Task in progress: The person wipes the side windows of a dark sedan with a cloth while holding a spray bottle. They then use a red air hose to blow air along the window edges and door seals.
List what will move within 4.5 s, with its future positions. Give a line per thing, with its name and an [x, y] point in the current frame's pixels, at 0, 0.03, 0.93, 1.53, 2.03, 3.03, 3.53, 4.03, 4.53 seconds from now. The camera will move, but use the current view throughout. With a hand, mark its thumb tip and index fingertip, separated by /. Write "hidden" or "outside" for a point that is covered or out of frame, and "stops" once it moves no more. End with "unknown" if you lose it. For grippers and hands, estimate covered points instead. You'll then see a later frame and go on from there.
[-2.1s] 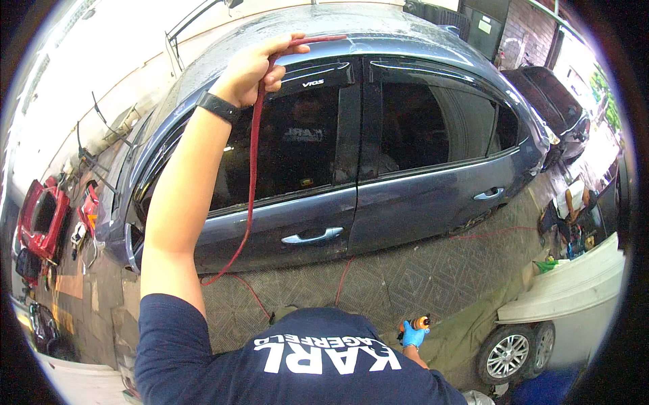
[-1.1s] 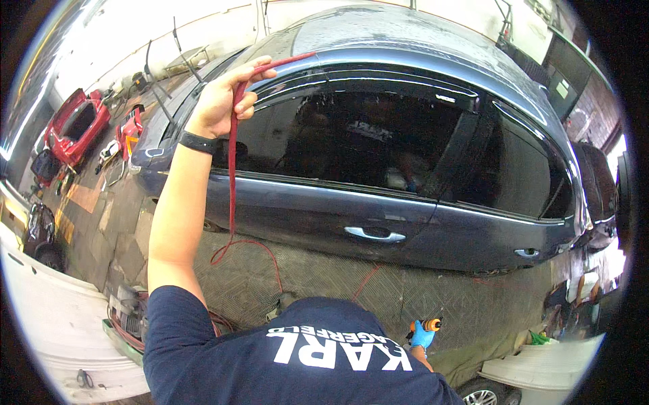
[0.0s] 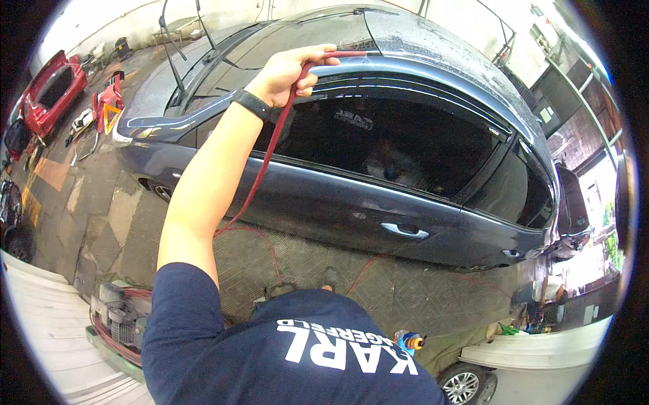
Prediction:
red air hose: [290, 99] [295, 98] [216, 129] [183, 152] [177, 157] [197, 160] [210, 154] [235, 149] [262, 142]
spray bottle with orange nozzle: [411, 344] [413, 348] [412, 325] [413, 320] [413, 321] [403, 329] [402, 324] [402, 334] [410, 327]
left hand: [322, 51]/[337, 50] [325, 50]/[339, 50] [227, 88]/[242, 80] [187, 112]/[197, 107] [179, 121]/[187, 117] [208, 119]/[221, 113] [223, 109]/[239, 102] [252, 99]/[267, 93] [280, 91]/[292, 86]
right hand: [405, 343]/[414, 340] [405, 343]/[414, 340] [402, 318]/[408, 318] [400, 313]/[409, 312] [402, 315]/[409, 315] [391, 322]/[398, 322] [392, 317]/[400, 318] [391, 326]/[402, 327] [401, 320]/[410, 321]

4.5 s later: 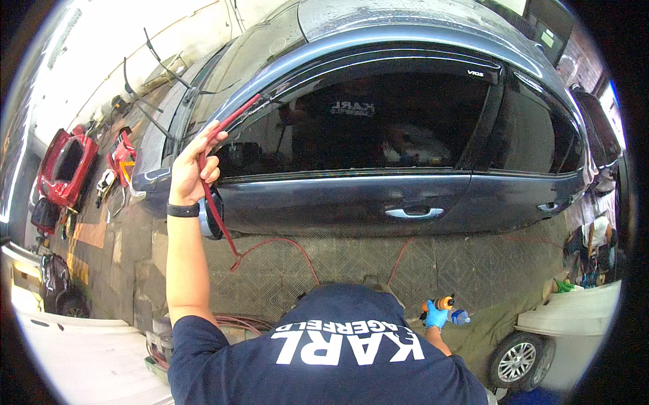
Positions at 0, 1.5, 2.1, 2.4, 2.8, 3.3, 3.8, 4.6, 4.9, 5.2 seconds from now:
red air hose: [206, 187] [193, 200] [199, 195] [208, 187] [223, 174] [232, 165] [237, 156] [250, 144] [256, 140] [261, 137]
spray bottle with orange nozzle: [440, 307] [448, 286] [447, 291] [445, 296] [443, 305] [442, 309] [443, 309] [441, 311] stops
left hand: [201, 139]/[216, 124] [185, 162]/[193, 151] [191, 154]/[201, 142] unknown
right hand: [429, 301]/[440, 300] [435, 282]/[442, 281] [435, 288]/[443, 286] [433, 291]/[442, 290] [432, 299]/[442, 297] [431, 303]/[441, 303] [432, 302]/[442, 302] [430, 305]/[440, 305] stops

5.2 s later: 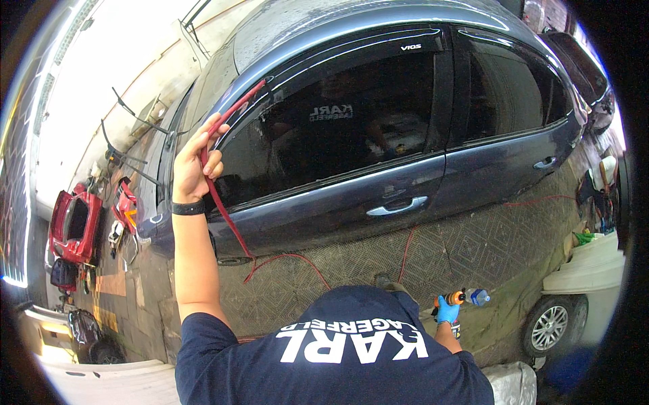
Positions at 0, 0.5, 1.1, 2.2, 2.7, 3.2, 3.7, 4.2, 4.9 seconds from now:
red air hose: [209, 182] [216, 174] [228, 161] [260, 138] [275, 125] [296, 114] [327, 107] [355, 99] [395, 91]
spray bottle with orange nozzle: [452, 303] [453, 306] [455, 309] [455, 318] [455, 321] [455, 320] [457, 317] [460, 315] [467, 314]
left hand: [202, 133]/[216, 116] [210, 123]/[226, 107] [225, 110]/[242, 94] [265, 83]/[281, 71] [283, 71]/[300, 61] [308, 60]/[322, 51] [342, 54]/[354, 46] [373, 47]/[381, 40] [413, 43]/[416, 36]
right hand: [440, 297]/[451, 295] [440, 299]/[451, 298] [442, 300]/[453, 300] [441, 308]/[451, 310] [441, 309]/[450, 310] [442, 309]/[451, 311] [443, 306]/[452, 308] [446, 304]/[455, 305] [457, 301]/[462, 304]

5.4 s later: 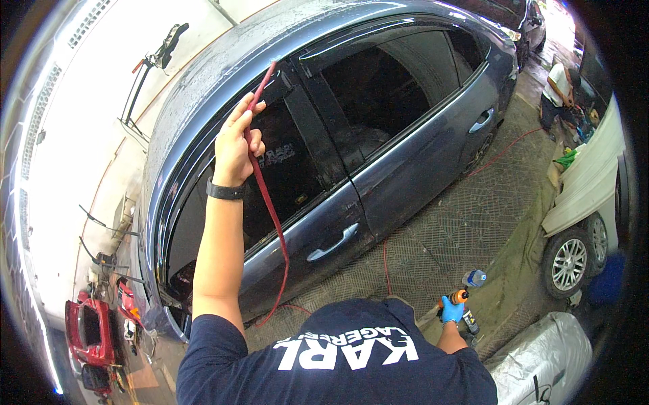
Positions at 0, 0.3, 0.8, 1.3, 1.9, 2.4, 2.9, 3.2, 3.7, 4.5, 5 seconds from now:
red air hose: [255, 163] [257, 182] [290, 209] [303, 212] [298, 161] [322, 152] [339, 203] [343, 198] [339, 218] [336, 226] [337, 221]
spray bottle with orange nozzle: [460, 304] [459, 302] [458, 305] [464, 320] [478, 298] [497, 256] [491, 247] [490, 242] [489, 255] [485, 250] [486, 248]
left hand: [247, 112]/[252, 96] [250, 132]/[255, 113] [285, 162]/[285, 142] [302, 154]/[301, 134] [296, 110]/[299, 95] [309, 102]/[308, 88] [324, 159]/[318, 142] [329, 157]/[324, 139] [322, 179]/[312, 161] [327, 169]/[317, 151] [324, 171]/[314, 152]
right hand: [444, 298]/[454, 296] [442, 297]/[453, 295] [442, 300]/[452, 297] [451, 318]/[462, 314] [465, 296]/[474, 293] [485, 255]/[494, 252] [480, 249]/[488, 245] [479, 243]/[486, 239] [477, 257]/[484, 250] [472, 254]/[479, 248] [474, 251]/[481, 246]

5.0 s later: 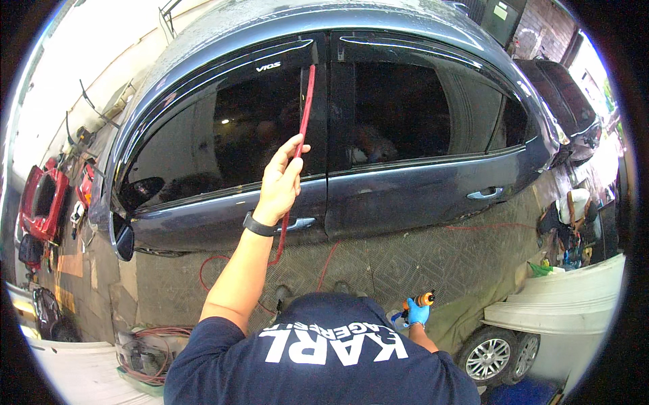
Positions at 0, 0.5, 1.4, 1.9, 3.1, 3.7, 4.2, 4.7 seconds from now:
red air hose: [287, 215] [285, 231] [287, 262] [286, 287] [286, 226] [272, 211] [264, 198] [265, 193]
spray bottle with orange nozzle: [421, 304] [421, 301] [420, 299] [423, 294] [425, 298] [416, 319] [409, 325] [401, 325]
left hand: [300, 161]/[300, 137] [294, 181]/[294, 159] [294, 228]/[294, 208] [298, 246]/[298, 228] [295, 170]/[294, 147] [291, 152]/[289, 130] [280, 146]/[280, 129] [285, 136]/[286, 119]
right hand: [409, 300]/[418, 299] [409, 297]/[417, 296] [408, 295]/[416, 294] [411, 291]/[419, 290] [412, 294]/[423, 291] [404, 314]/[413, 313] [396, 319]/[403, 319] [387, 321]/[395, 320]

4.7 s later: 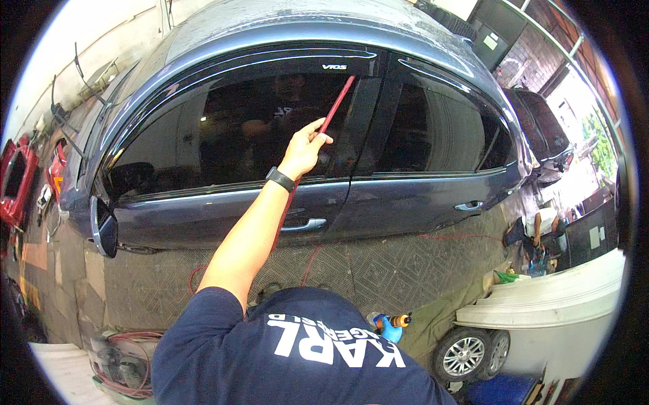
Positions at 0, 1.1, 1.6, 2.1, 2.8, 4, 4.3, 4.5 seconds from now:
red air hose: [294, 190] [295, 190] [276, 188] [261, 190] [267, 189] [236, 197] [228, 199] [224, 200]
spray bottle with orange nozzle: [396, 323] [385, 336] [391, 329] [389, 329] [378, 335] [379, 325] stops
left hand: [325, 136]/[325, 120] [321, 140]/[321, 124] [295, 143]/[297, 127] [275, 145]/[278, 130] [288, 144]/[291, 130] [246, 148]/[249, 136] [236, 152]/[239, 140] [231, 155]/[234, 142]
right hand: [383, 319]/[390, 319] [372, 332]/[379, 333] [377, 324]/[387, 323] [374, 323]/[384, 321] [364, 330]/[373, 331] [367, 321]/[372, 320] stops

